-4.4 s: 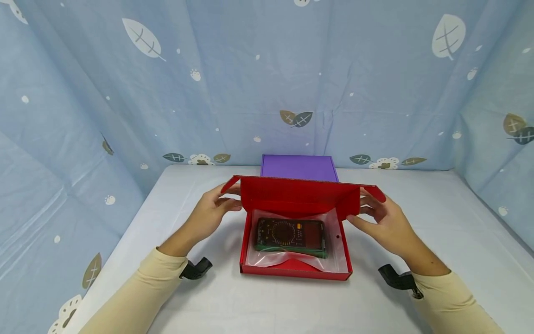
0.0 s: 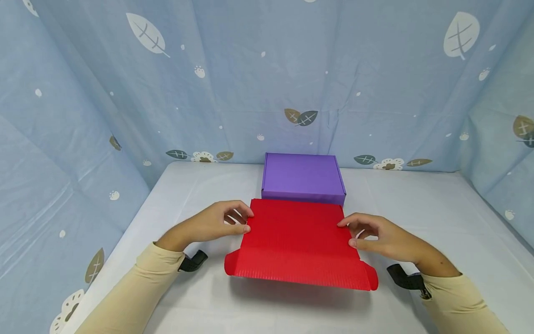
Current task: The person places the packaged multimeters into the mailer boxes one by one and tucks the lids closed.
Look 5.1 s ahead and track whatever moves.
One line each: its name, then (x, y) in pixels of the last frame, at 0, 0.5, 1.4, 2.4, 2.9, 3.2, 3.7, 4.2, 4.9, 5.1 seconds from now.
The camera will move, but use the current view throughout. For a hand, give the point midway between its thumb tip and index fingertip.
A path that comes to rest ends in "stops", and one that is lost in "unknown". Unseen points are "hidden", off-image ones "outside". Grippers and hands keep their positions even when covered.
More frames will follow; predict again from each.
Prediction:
left hand: (248, 227) (248, 227) (249, 233) (250, 235) (250, 237) (251, 237) (251, 250) (252, 267) (249, 280) (249, 279)
right hand: (346, 237) (344, 240) (342, 243) (340, 247) stops

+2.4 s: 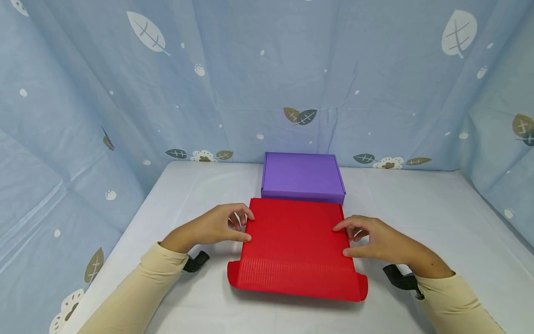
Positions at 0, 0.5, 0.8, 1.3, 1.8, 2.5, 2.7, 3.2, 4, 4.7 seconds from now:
left hand: (249, 233) (250, 235) (250, 235) (251, 248) (251, 265) (248, 278) stops

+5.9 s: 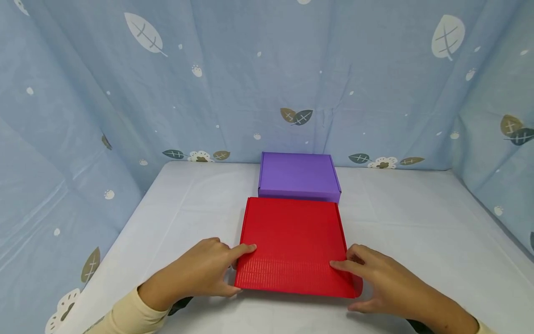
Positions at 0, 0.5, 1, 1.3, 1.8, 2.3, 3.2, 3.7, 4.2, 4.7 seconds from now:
left hand: (245, 273) (245, 272) (244, 272) (244, 272) (244, 272) (244, 272) (248, 269) (248, 260) stops
right hand: (338, 293) (345, 289) (344, 289) (341, 287) (339, 288) (340, 288) (332, 274) (332, 266) stops

